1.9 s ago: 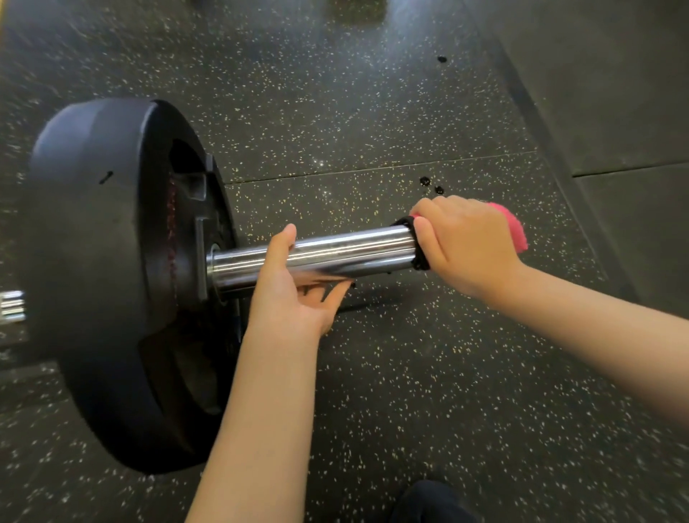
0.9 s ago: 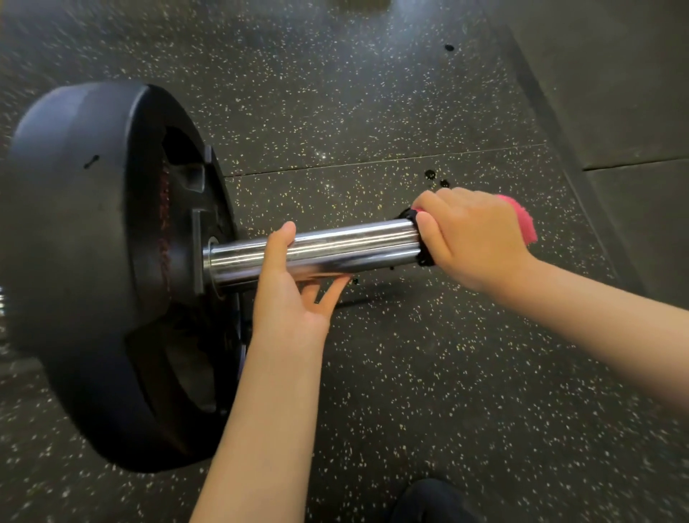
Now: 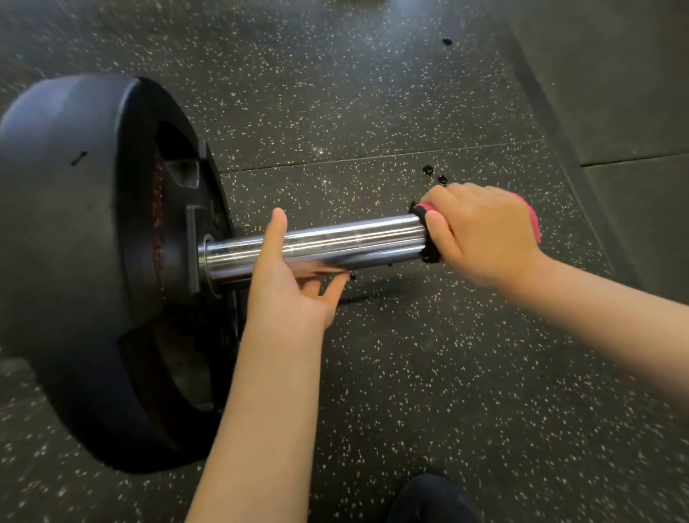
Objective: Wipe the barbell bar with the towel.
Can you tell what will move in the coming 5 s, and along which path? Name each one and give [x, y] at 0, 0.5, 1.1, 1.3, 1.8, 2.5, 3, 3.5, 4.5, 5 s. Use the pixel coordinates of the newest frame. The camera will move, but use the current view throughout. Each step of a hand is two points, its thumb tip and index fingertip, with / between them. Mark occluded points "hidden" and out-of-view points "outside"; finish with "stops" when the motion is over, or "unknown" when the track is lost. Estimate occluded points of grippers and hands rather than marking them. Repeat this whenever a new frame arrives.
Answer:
pink towel with dark backing: [484, 224] [387, 239] [443, 232] [422, 233] [406, 239] [299, 246] [378, 238] [309, 241] [315, 242] [309, 265]
left hand: [286, 203]/[295, 231] [308, 248]/[295, 216] [306, 212]/[301, 227] [309, 229]/[301, 222] [259, 210]/[290, 224] [246, 293]/[259, 264] [282, 262]/[285, 247] [247, 282]/[280, 249] [357, 275]/[324, 215] [329, 275]/[332, 235]
right hand: [427, 203]/[436, 214] [296, 235]/[314, 233] [394, 217]/[399, 202] [357, 219]/[369, 215] [355, 219]/[372, 225] [208, 241]/[238, 247] [326, 202]/[343, 220] [211, 236]/[243, 243] [377, 279]/[377, 241] [385, 288]/[376, 262]

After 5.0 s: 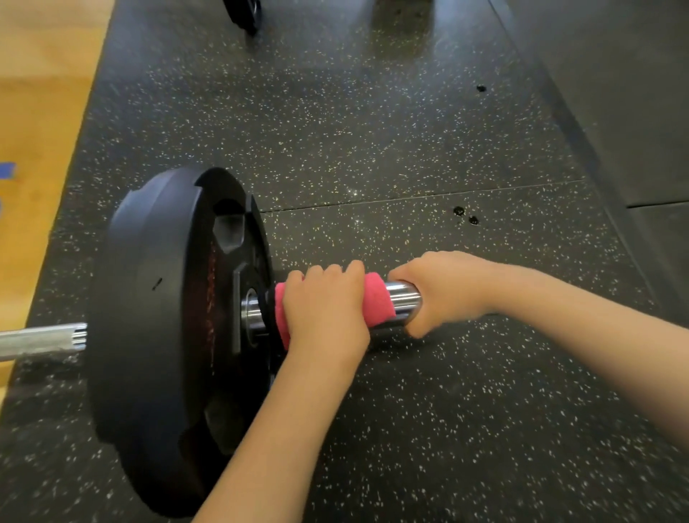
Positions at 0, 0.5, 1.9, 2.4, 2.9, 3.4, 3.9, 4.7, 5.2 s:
pink towel with dark backing: [336, 304] [340, 313] [328, 296] [327, 293] [328, 293] [327, 289] [328, 290] [329, 286] [334, 294]
left hand: [354, 314]/[358, 278] [353, 319]/[362, 290] [337, 300]/[345, 266] [334, 294]/[345, 261] [338, 296]/[346, 261] [336, 295]/[346, 254] [337, 296]/[346, 255] [342, 296]/[351, 252] [348, 301]/[356, 260]
right hand: [407, 331]/[400, 304] [399, 336]/[397, 300] [414, 310]/[400, 277] [399, 323]/[391, 299] [404, 303]/[392, 269] [395, 299]/[388, 275] [393, 323]/[378, 283] [394, 312]/[383, 282] [403, 317]/[378, 255]

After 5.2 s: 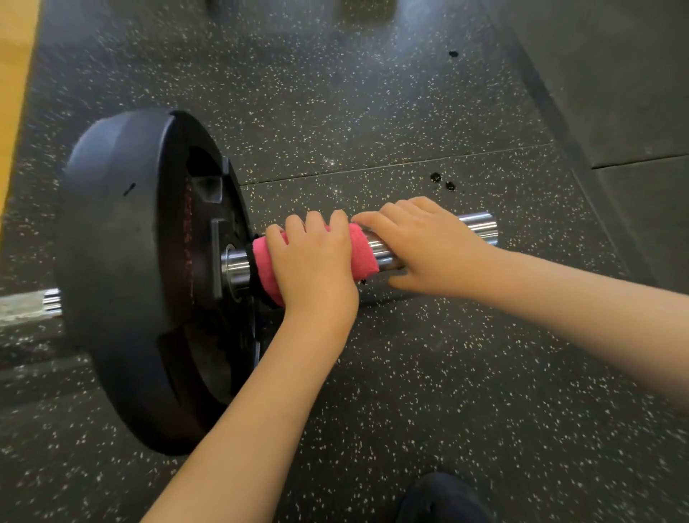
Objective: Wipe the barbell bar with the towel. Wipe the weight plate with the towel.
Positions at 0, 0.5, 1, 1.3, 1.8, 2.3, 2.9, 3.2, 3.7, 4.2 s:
pink towel with dark backing: [318, 258] [357, 259] [364, 253] [343, 253] [328, 252] [350, 248] [366, 78] [243, 40] outside hidden
left hand: [332, 264]/[337, 223] [417, 251]/[421, 225] [419, 248]/[419, 216] [366, 258]/[357, 222] [348, 259]/[327, 212] [340, 231]/[349, 211] [338, 63]/[335, 44] [272, 39]/outside outside unknown
right hand: [387, 278]/[359, 218] [461, 295]/[452, 216] [437, 277]/[427, 215] [377, 271]/[359, 219] [336, 250]/[328, 230] [359, 220]/[340, 221] [369, 54]/[347, 10] outside outside unknown

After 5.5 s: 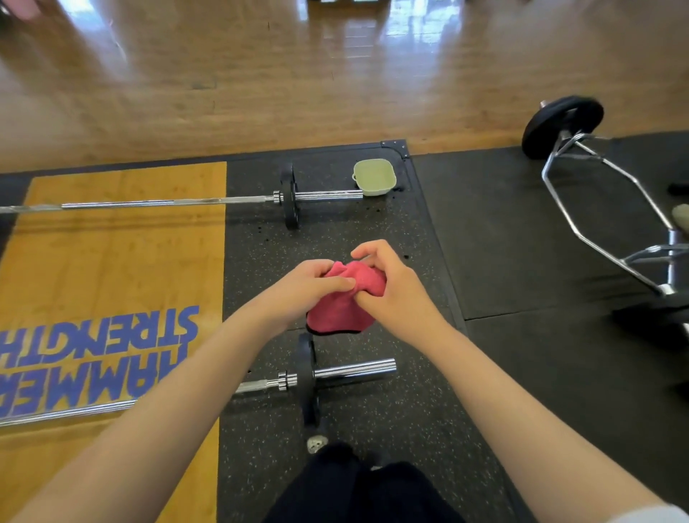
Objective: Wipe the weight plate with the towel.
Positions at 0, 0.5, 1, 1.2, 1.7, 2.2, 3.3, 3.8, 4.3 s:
pink towel with dark backing: [342, 299] [345, 225] [407, 129] [398, 116] [323, 74] [304, 99] [319, 191] [319, 193] [314, 198]
left hand: [358, 282]/[350, 289] [352, 215]/[357, 216] [410, 119]/[414, 116] [402, 106]/[405, 106] [329, 70]/[333, 71] [307, 93]/[312, 92] [313, 186]/[315, 183] [307, 192]/[308, 189] [304, 203]/[304, 205]
right hand: [355, 289]/[351, 258] [353, 216]/[352, 192] [412, 118]/[409, 99] [404, 106]/[402, 87] [330, 71]/[329, 49] [309, 96]/[313, 79] [320, 187]/[317, 183] [322, 182]/[330, 183] [304, 184]/[305, 183]

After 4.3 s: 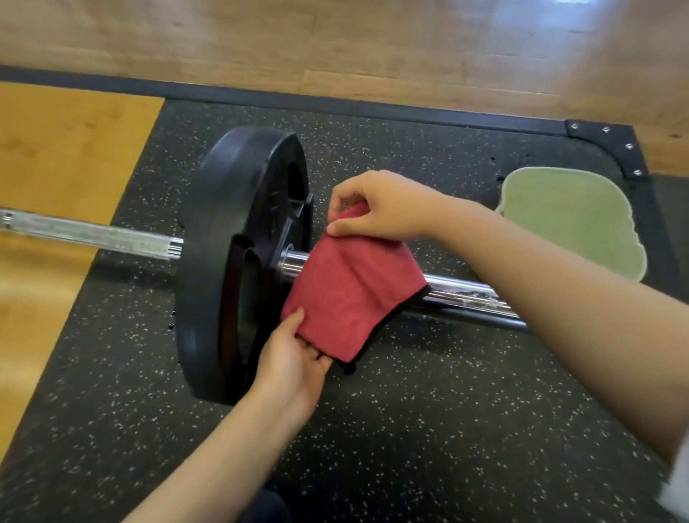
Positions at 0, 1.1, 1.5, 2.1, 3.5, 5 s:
pink towel with dark backing: [353, 289] [346, 238] [347, 233] [353, 288] [359, 278] [542, 317]
left hand: [307, 304]/[312, 299] [317, 269]/[339, 258] [309, 264]/[342, 252] [364, 350]/[371, 324] [306, 321]/[324, 247] [401, 302]/[411, 270]
right hand: [325, 230]/[330, 225] [352, 161]/[339, 170] [362, 161]/[354, 157] [381, 250]/[385, 246] [318, 268]/[306, 257] [489, 331]/[497, 283]

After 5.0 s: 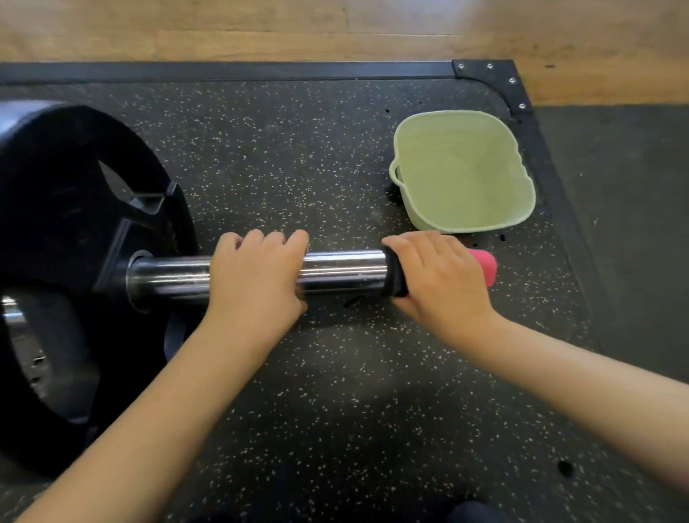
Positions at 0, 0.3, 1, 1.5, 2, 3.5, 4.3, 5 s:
pink towel with dark backing: [444, 271] [381, 270] [435, 281] [378, 277] [430, 287] [411, 287] [375, 292] [362, 300]
left hand: [300, 288]/[302, 251] [298, 272]/[295, 263] [293, 299]/[300, 270] [307, 284]/[290, 270] [314, 318]/[306, 270] [274, 293]/[297, 256] [295, 302]/[309, 254] [305, 337]/[294, 290]
right hand: [398, 296]/[395, 244] [331, 276]/[327, 255] [385, 305]/[384, 261] [350, 309]/[337, 258] [383, 314]/[376, 266] [385, 317]/[376, 276] [349, 320]/[339, 279] [312, 331]/[306, 285]

